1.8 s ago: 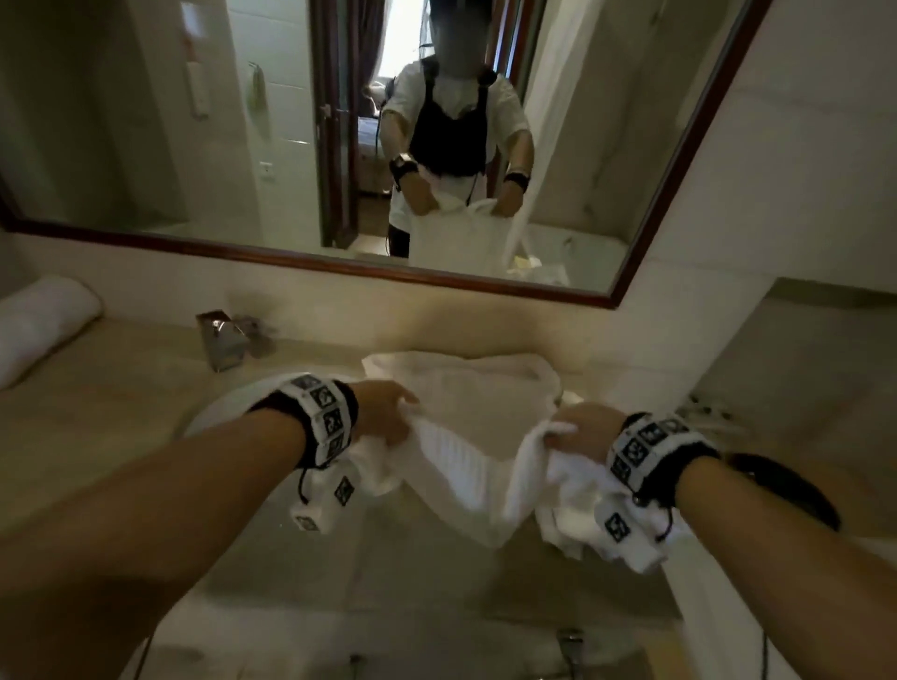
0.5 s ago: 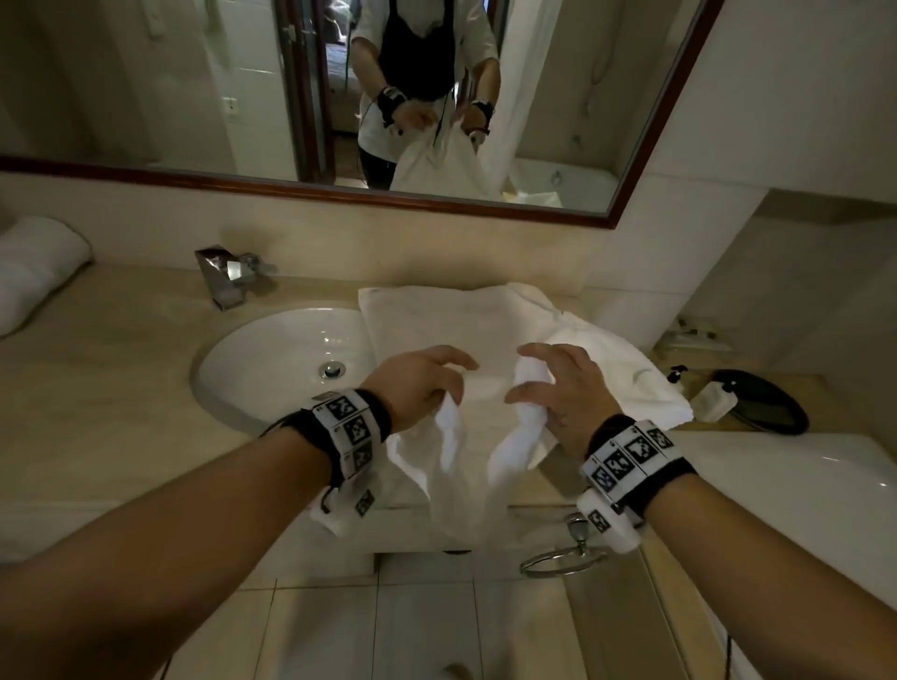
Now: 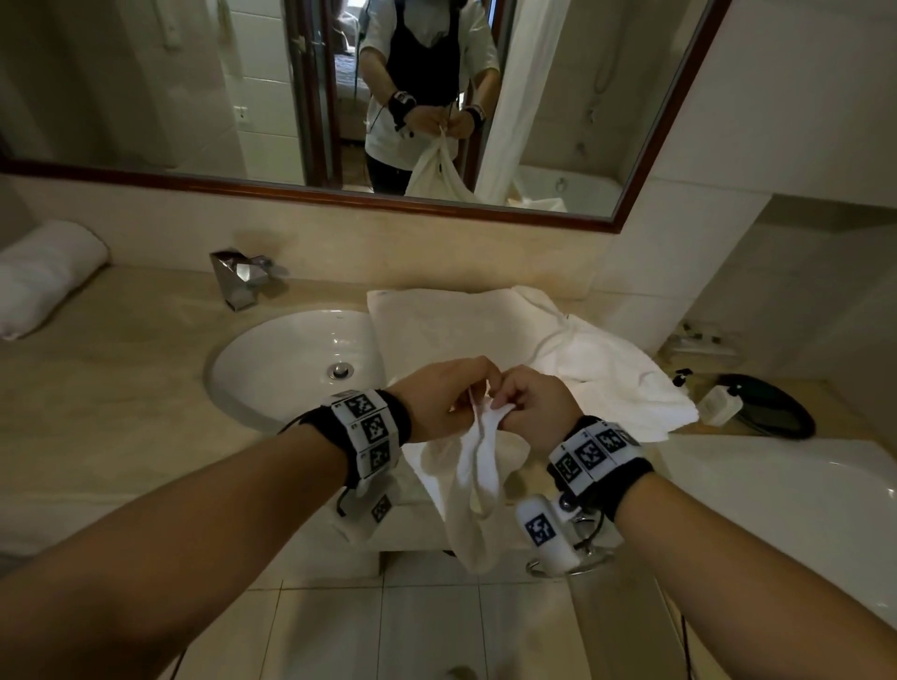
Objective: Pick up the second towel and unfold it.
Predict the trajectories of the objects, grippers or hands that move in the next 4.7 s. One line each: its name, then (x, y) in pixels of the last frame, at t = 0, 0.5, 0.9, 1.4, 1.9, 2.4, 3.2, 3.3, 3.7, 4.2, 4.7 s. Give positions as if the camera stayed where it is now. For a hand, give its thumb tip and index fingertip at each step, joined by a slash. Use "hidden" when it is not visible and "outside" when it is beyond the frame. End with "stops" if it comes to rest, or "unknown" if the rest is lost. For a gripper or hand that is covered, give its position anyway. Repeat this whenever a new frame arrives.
white textured towel: (462, 393) (462, 398) (473, 393) (474, 399) (475, 379) (487, 371) (493, 380) (496, 381) (482, 384) (499, 298) (535, 74)
left hand: (470, 409)/(495, 389) (474, 399)/(470, 392) (489, 354)/(476, 351) (491, 371)/(479, 364) (432, 356)/(423, 354) (448, 373)/(486, 345) (487, 387)/(479, 369) (482, 388)/(487, 376) (453, 382)/(449, 362) (481, 217)/(478, 193) outside
right hand: (489, 418)/(496, 410) (490, 393)/(507, 391) (500, 432)/(507, 406) (510, 483)/(507, 457) (588, 391)/(593, 377) (597, 328)/(634, 340) (610, 352)/(646, 358) (616, 356)/(647, 356) (617, 372)/(609, 371) (613, 235)/(608, 229) outside

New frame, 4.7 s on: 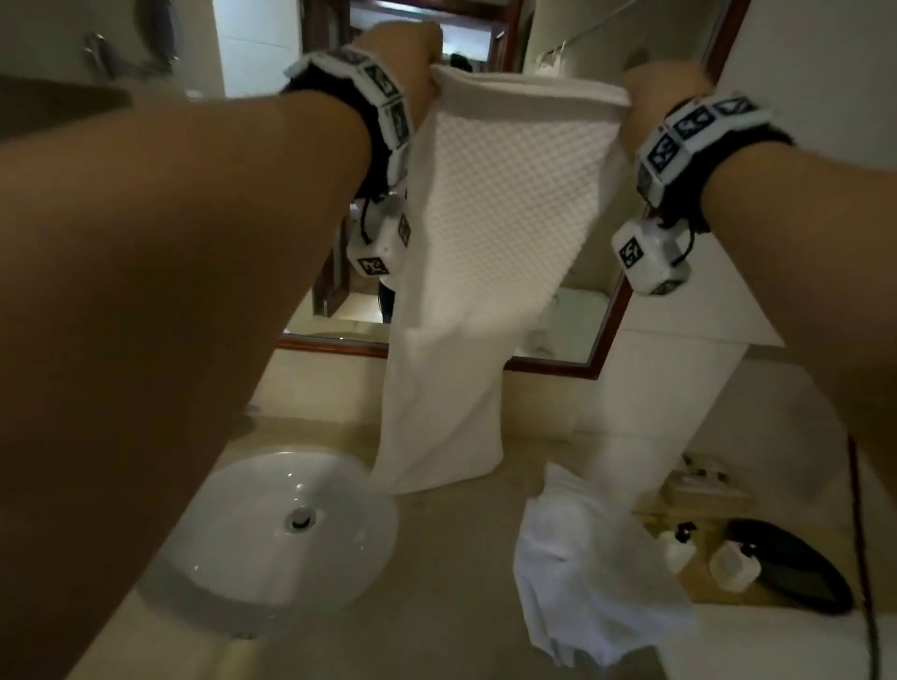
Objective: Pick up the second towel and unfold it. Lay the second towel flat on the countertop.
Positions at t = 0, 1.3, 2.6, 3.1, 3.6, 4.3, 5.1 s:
white textured towel: (476, 273) (494, 197) (408, 655) (424, 600) (434, 554) (436, 547) (434, 557)
left hand: (435, 75)/(423, 74) outside outside/(329, 675) (385, 537)/(383, 521) (408, 479)/(408, 461) (428, 534)/(432, 501) (421, 614)/(423, 591)
right hand: (631, 112)/(630, 93) (634, 9)/outside outside (476, 546)/(485, 544) (471, 490)/(473, 464) (448, 544)/(460, 514) (454, 597)/(448, 590)

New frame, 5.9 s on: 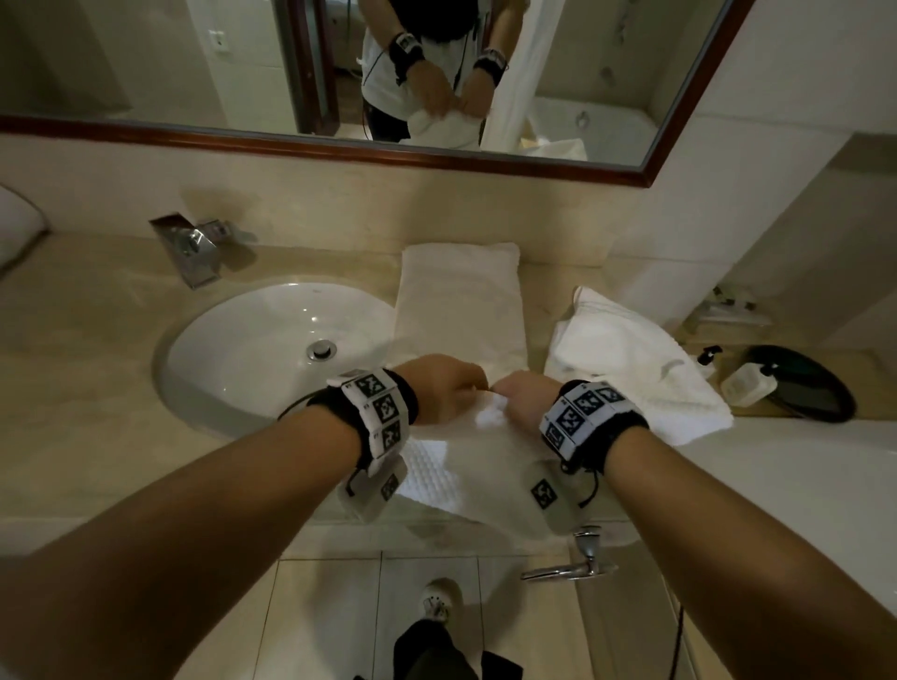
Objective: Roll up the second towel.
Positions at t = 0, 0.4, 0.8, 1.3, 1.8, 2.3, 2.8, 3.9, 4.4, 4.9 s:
white textured towel: (465, 379) (464, 382) (466, 394) (458, 403) (458, 390) (457, 383) (458, 386) (460, 385) (459, 388) (461, 394)
left hand: (482, 393)/(479, 391) (453, 456)/(468, 418) (438, 430)/(453, 433) (424, 439)/(442, 433) (436, 479)/(460, 434) (437, 458)/(470, 409) (429, 460)/(448, 423) (400, 452)/(428, 434) (393, 453)/(411, 431) (401, 473)/(398, 457)
right hand: (499, 404)/(506, 416) (488, 419)/(491, 401) (494, 488)/(497, 478) (478, 478)/(511, 475) (493, 443)/(484, 423) (457, 469)/(474, 438) (481, 479)/(482, 442) (519, 501)/(519, 456) (531, 476)/(530, 459) (523, 475)/(508, 462)

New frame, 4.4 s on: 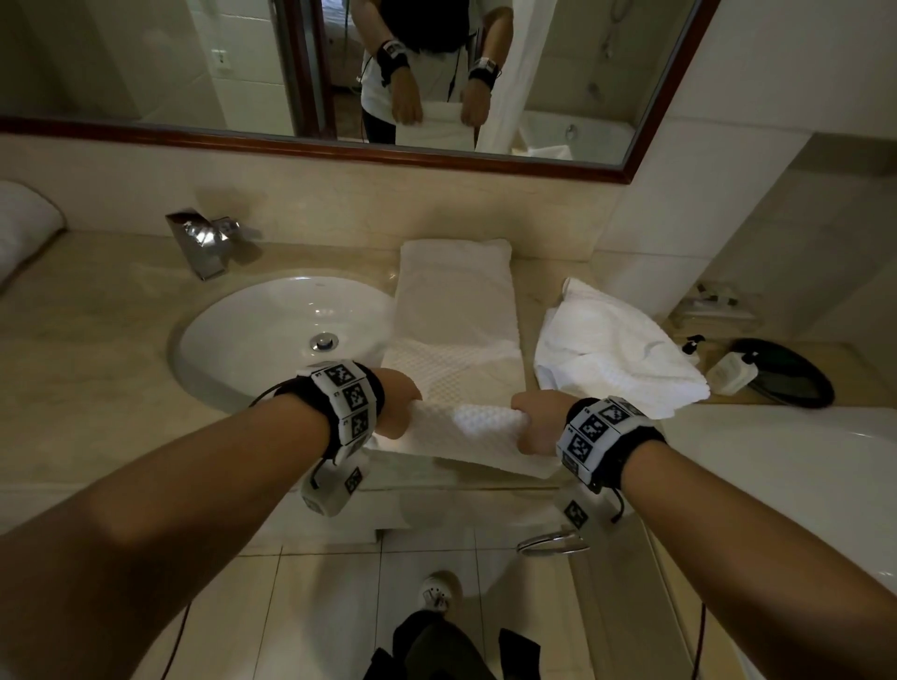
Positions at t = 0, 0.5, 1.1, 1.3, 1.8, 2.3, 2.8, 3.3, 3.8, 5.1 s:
white textured towel: (455, 358) (457, 367) (457, 383) (457, 392) (455, 389) (457, 382) (458, 379) (456, 373) (454, 363) (454, 326)
left hand: (396, 415)/(412, 400) (403, 437)/(399, 426) (400, 457)/(398, 458) (432, 480)/(421, 463) (454, 515)/(464, 485) (436, 473)/(424, 461) (427, 448)/(419, 442) (448, 506)/(465, 432) (467, 462)/(472, 396) (479, 369)/(467, 330)
right hand: (522, 435)/(521, 422) (515, 439)/(502, 430) (524, 450)/(509, 450) (526, 460)/(509, 462) (499, 528)/(487, 454) (509, 484)/(506, 465) (507, 463)/(515, 446) (475, 485)/(473, 432) (482, 444)/(482, 407) (468, 391)/(463, 343)

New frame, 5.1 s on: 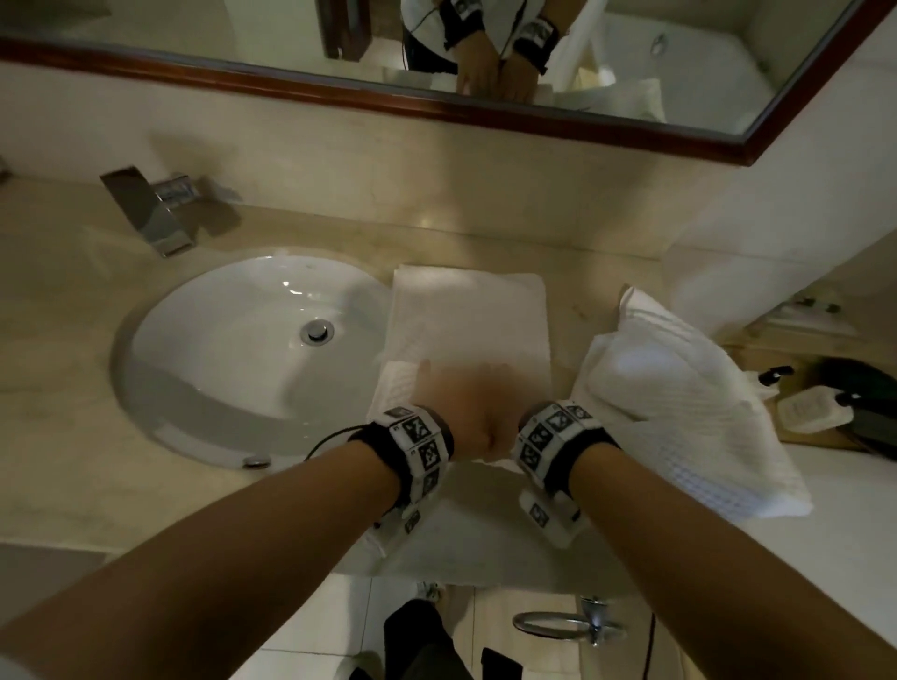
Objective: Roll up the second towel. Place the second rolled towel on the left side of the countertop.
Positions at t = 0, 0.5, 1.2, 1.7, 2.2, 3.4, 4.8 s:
white textured towel: (467, 362) (469, 368) (462, 361) (491, 362) (490, 349) (483, 338) outside
left hand: (492, 431)/(483, 367) (470, 434)/(471, 381) (474, 418)/(463, 370) (473, 406)/(483, 371) (483, 391)/(501, 328) (463, 352)/(460, 360) outside
right hand: (473, 458)/(477, 382) (505, 444)/(493, 390) (470, 415)/(474, 360) (478, 425)/(493, 352) (480, 391)/(501, 320) (491, 360)/(501, 337) outside

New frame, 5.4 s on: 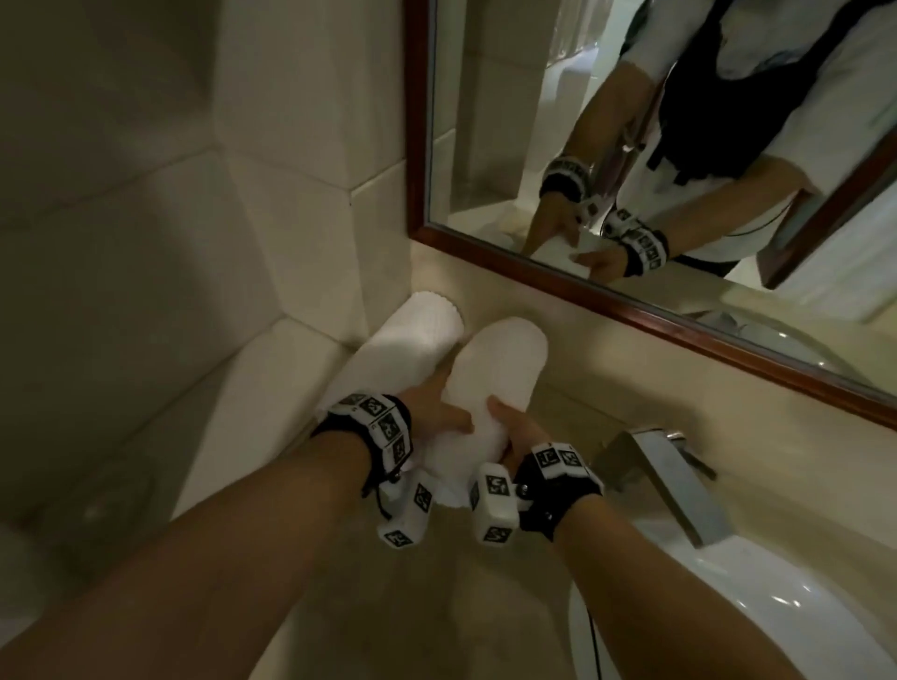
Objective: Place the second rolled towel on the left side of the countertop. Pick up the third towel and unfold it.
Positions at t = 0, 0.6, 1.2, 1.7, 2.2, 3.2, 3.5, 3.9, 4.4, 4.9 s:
white textured towel: (481, 400) (453, 378) (446, 378) (446, 378) hidden hidden hidden hidden hidden hidden
left hand: (483, 422)/(463, 369) (464, 437)/(473, 369) (513, 462)/(502, 445) outside outside outside outside outside outside outside
right hand: (476, 387)/(475, 415) (452, 388)/(456, 393) (502, 447)/(498, 453) outside outside outside outside unknown

